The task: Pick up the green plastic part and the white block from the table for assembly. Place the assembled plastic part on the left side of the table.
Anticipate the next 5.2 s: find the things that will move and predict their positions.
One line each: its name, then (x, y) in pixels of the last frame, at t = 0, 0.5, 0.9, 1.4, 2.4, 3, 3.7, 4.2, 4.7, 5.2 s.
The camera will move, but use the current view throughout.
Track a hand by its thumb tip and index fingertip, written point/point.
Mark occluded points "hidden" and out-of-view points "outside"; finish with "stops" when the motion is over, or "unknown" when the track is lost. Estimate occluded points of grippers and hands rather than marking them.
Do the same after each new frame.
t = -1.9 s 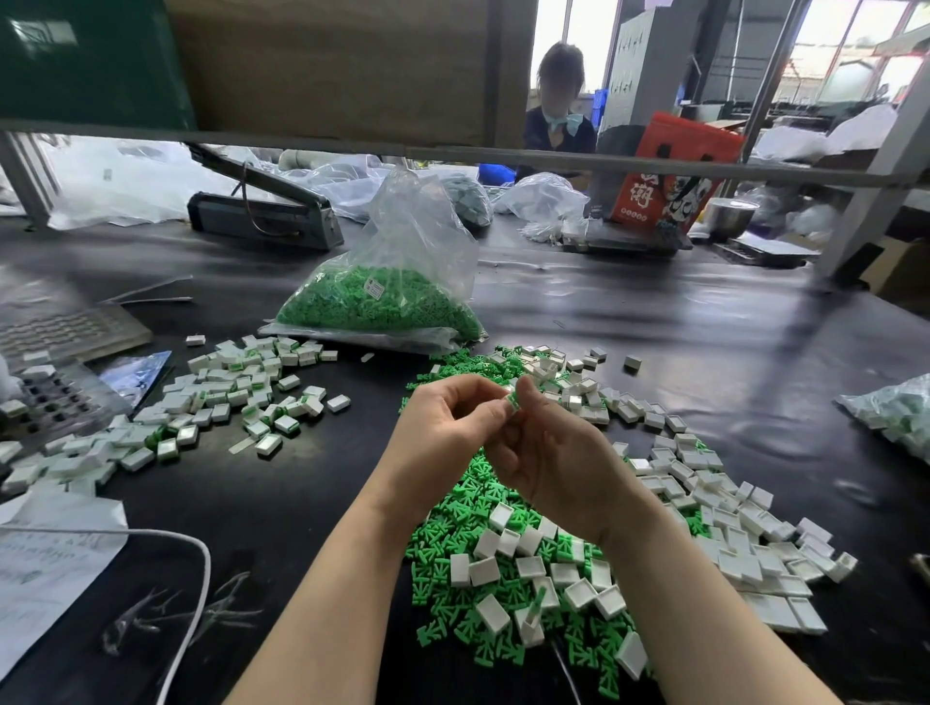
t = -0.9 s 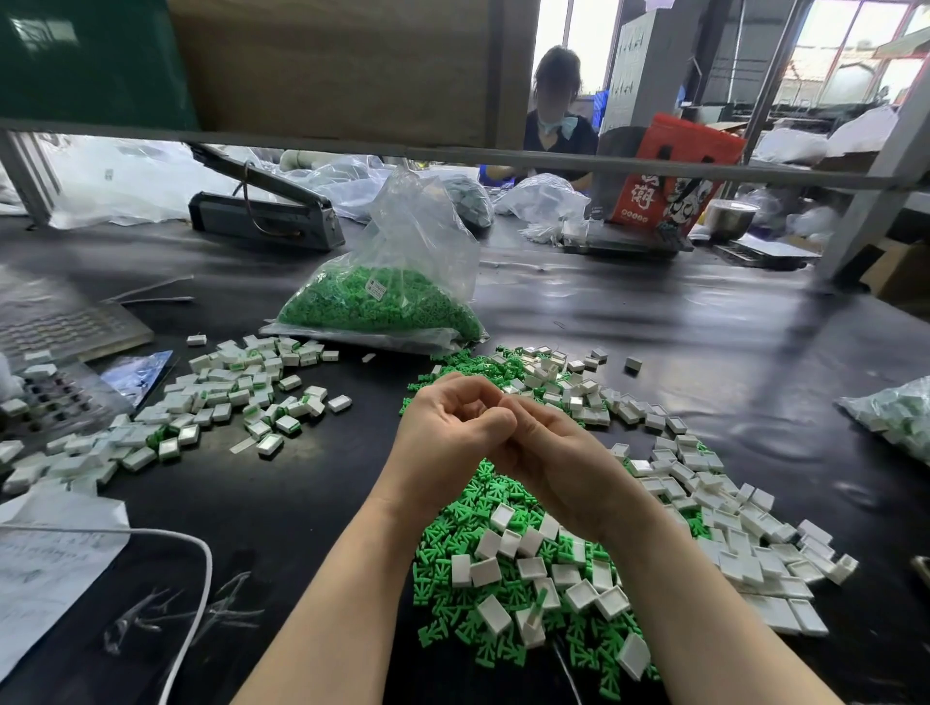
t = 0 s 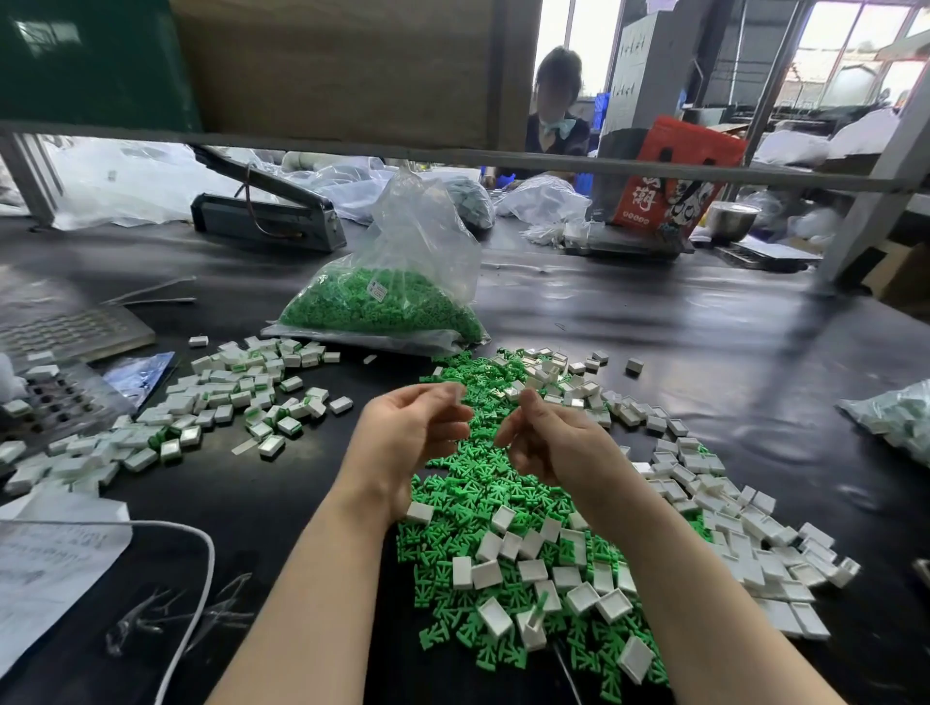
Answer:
white plastic block: hidden hidden hidden (521, 407) (492, 401) (497, 398) (500, 396) (508, 398) (506, 396) (507, 408)
left hand: (456, 388)/(465, 393) (298, 408)/(309, 400) (326, 380)/(345, 366) (506, 411)/(510, 406) (525, 419)/(496, 398) (513, 409)/(493, 401) (508, 403)/(496, 395) (519, 401)/(508, 402) (516, 402)/(506, 400) (506, 410)/(506, 404)
right hand: (521, 390)/(495, 443) (594, 423)/(589, 426) (579, 432)/(585, 424) (514, 409)/(524, 406) (512, 457)/(517, 454) (518, 400)/(522, 390) (533, 394)/(531, 382) (527, 383)/(529, 383) (521, 387)/(526, 385) (516, 412)/(516, 428)

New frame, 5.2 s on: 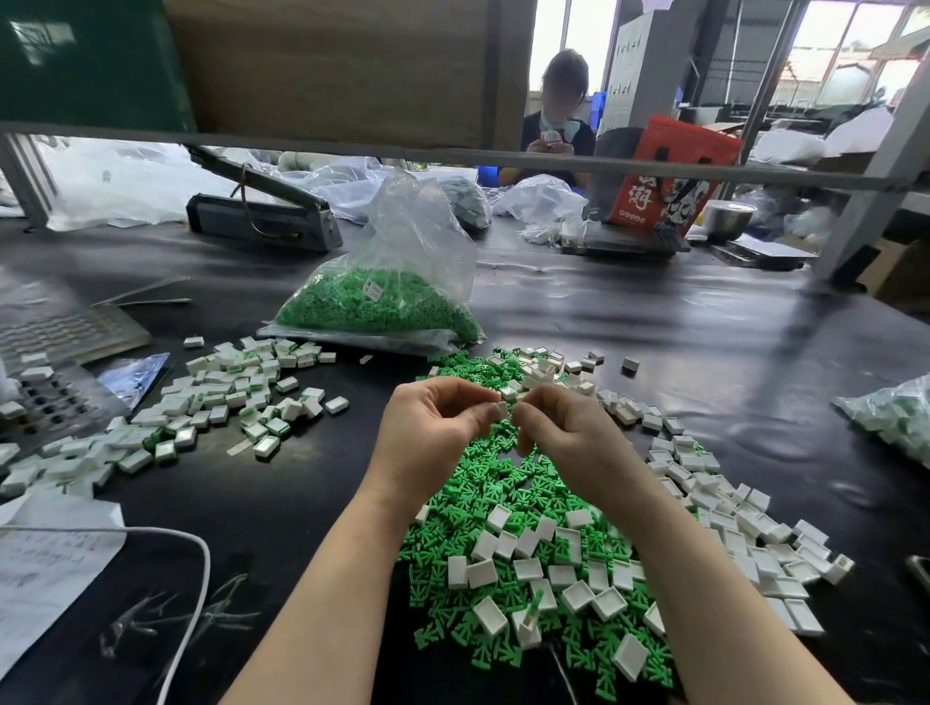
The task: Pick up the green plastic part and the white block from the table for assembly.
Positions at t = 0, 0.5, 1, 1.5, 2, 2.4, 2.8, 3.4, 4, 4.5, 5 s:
white plastic block: (501, 407) (504, 422) (499, 437) (500, 419) (500, 421) (499, 423) (499, 424) (490, 408) (495, 423) hidden hidden
left hand: (500, 409)/(500, 404) (501, 428)/(500, 422) (492, 443)/(497, 438) (495, 422)/(499, 414) (494, 433)/(508, 426) (493, 441)/(510, 432) (498, 433)/(502, 419) (490, 414)/(493, 410) (491, 423)/(501, 414) (491, 441)/(494, 460) (489, 445)/(496, 461)
right hand: (511, 411)/(511, 427) (507, 428)/(513, 458) (501, 442)/(515, 471) (504, 424)/(509, 453) (501, 442)/(512, 475) (498, 448)/(512, 481) (503, 421)/(511, 469) (512, 412)/(515, 437) (500, 427)/(507, 453) (495, 446)/(516, 477) (494, 452)/(508, 481)

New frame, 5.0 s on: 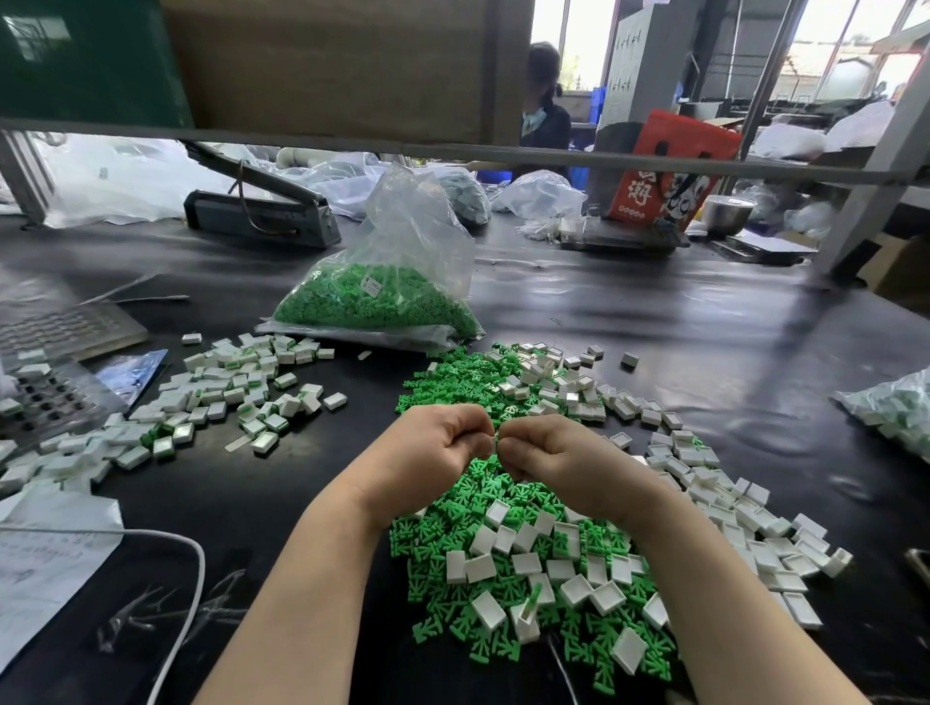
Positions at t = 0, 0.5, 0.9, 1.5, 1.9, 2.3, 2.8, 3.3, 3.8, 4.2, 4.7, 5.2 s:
left hand: (487, 440)/(494, 456) (487, 439)/(492, 456) (493, 418)/(498, 425) (499, 407)/(511, 414) (496, 407)/(511, 417) (499, 404)/(514, 404) (500, 404)/(517, 405) (499, 399)/(517, 402) (499, 398)/(518, 397) (498, 404)/(514, 403) (503, 405)/(520, 402) (504, 410)/(521, 408)
right hand: (492, 447)/(506, 476) (494, 446)/(508, 474) (501, 415)/(507, 454) (515, 391)/(483, 414) (513, 390)/(484, 415) (517, 384)/(485, 411) (521, 388)/(485, 407) (523, 385)/(485, 407) (515, 391)/(482, 400) (517, 389)/(485, 406) (520, 380)/(487, 410) (520, 389)/(485, 405)

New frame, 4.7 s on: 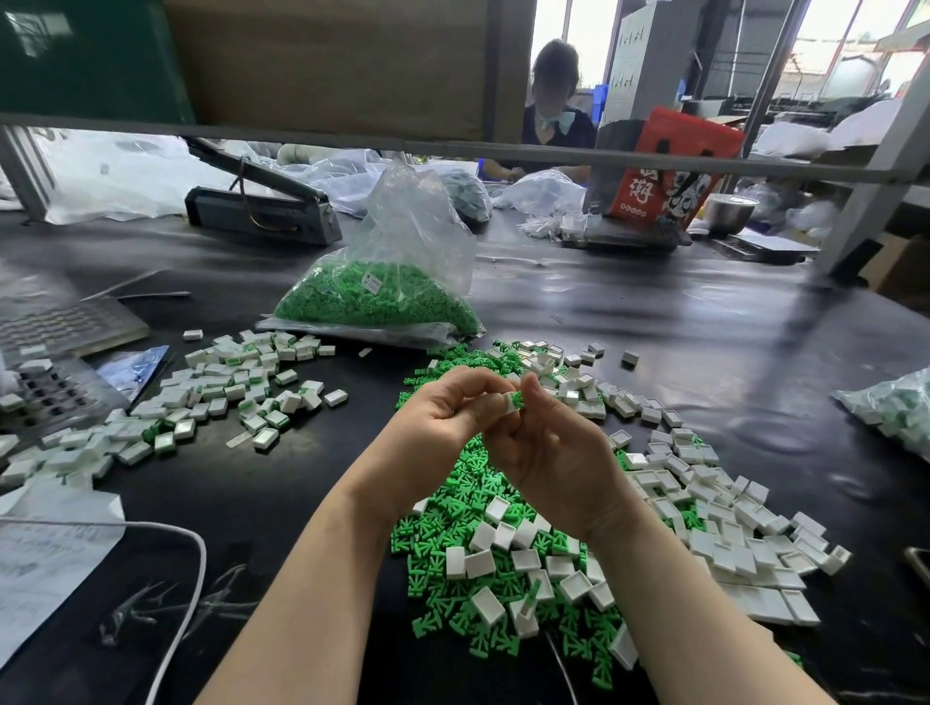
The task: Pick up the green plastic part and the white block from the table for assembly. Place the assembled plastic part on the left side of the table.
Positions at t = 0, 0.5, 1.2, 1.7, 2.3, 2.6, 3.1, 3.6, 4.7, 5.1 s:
white plastic block: (510, 403) (511, 404) (513, 405) (510, 402) (486, 395) (492, 410) (492, 413) hidden (309, 419) (309, 419)
white plastic block: hidden hidden hidden hidden hidden hidden hidden hidden (535, 414) (499, 387)
left hand: (503, 402)/(520, 399) (504, 407)/(521, 405) (503, 405)/(519, 406) (504, 402)/(522, 406) (481, 392)/(488, 399) (490, 408)/(496, 402) (488, 412)/(496, 401) (452, 406)/(456, 409) (482, 405)/(484, 392) (509, 392)/(506, 381)
right hand: (521, 376)/(488, 406) (521, 385)/(485, 402) (525, 380)/(480, 408) (526, 370)/(478, 402) (491, 398)/(490, 393) (495, 413)/(498, 414) (496, 416)/(495, 416) (515, 420)/(523, 427) (536, 409)/(535, 403) (517, 399)/(518, 378)

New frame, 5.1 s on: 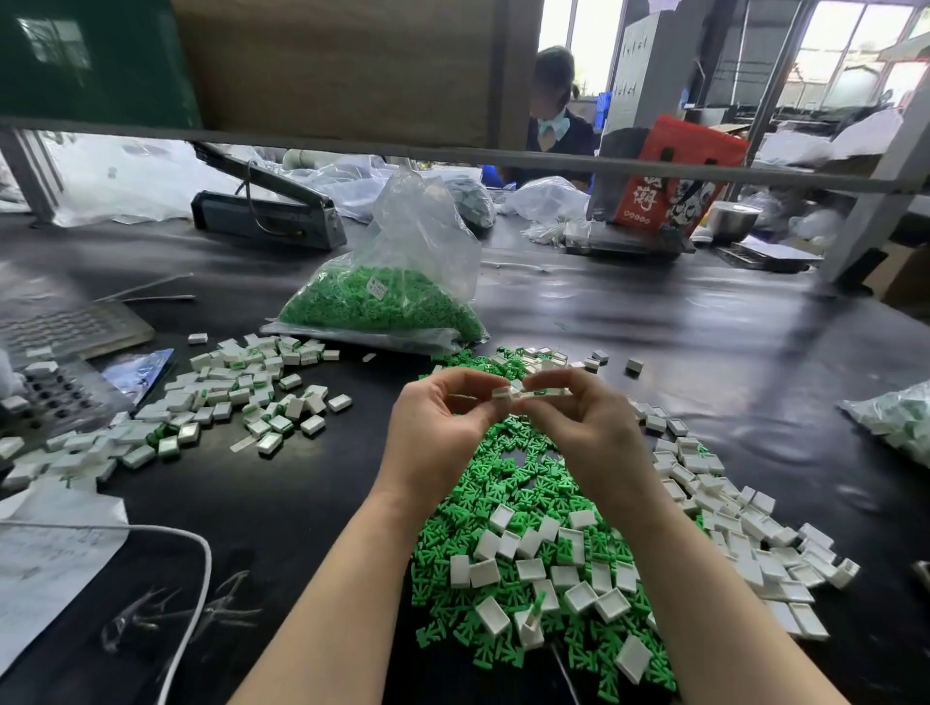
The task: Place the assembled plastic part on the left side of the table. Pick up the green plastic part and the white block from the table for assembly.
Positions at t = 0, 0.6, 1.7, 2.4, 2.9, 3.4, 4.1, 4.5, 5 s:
white plastic block: (503, 394) (471, 380) (501, 388) (507, 392) (505, 403) (503, 427) (501, 441) (500, 450) (506, 411)
small green plastic clip: hidden hidden (527, 381) (517, 395) (513, 409) (508, 427) hidden hidden hidden
left hand: (513, 399)/(510, 389) (481, 384)/(474, 378) (507, 392)/(497, 389) (513, 398)/(504, 394) (503, 407)/(500, 401) (498, 427)/(499, 451) (504, 449)/(496, 469) (500, 452)/(494, 469) (504, 413)/(510, 406)
right hand: (520, 406)/(522, 385) (492, 467)/(487, 459) (537, 386)/(535, 378) (522, 389)/(526, 386) (514, 404)/(519, 420) (509, 426)/(514, 458) (503, 453)/(523, 483) (496, 454)/(516, 485) (535, 386)/(498, 452)

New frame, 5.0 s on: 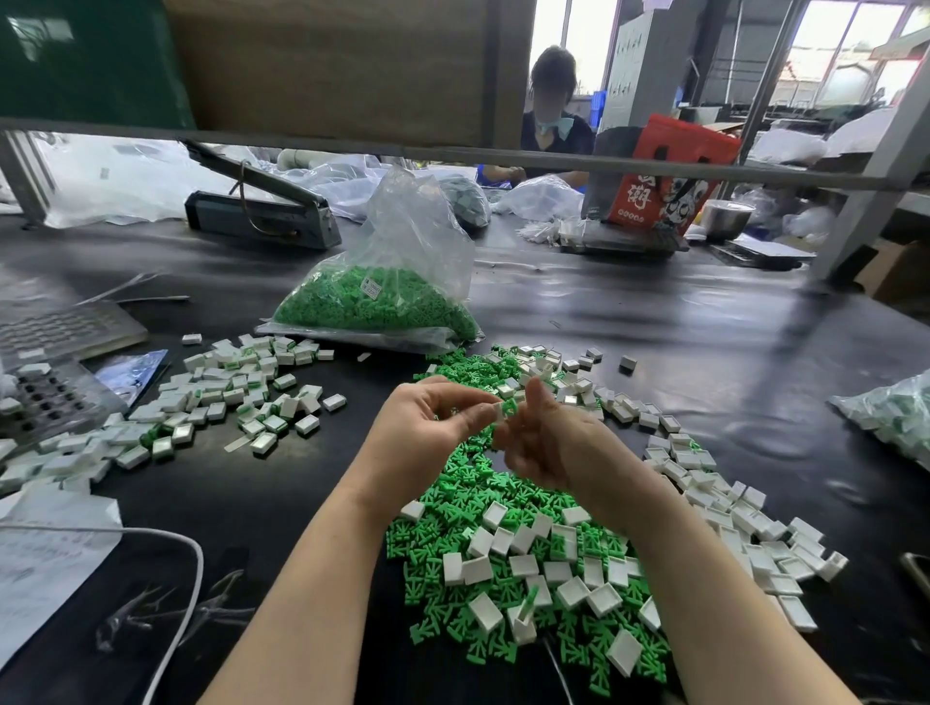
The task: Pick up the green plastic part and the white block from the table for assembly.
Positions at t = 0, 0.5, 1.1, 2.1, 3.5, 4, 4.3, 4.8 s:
left hand: (496, 411)/(502, 403) (502, 394)/(513, 384) (503, 399)/(509, 390) (488, 411)/(493, 426) (503, 407)/(508, 408) stops
right hand: (527, 383)/(491, 449) (520, 374)/(475, 410) (518, 376)/(476, 414) (499, 406)/(511, 436) (499, 379)/(451, 395) (497, 385)/(453, 398) stops

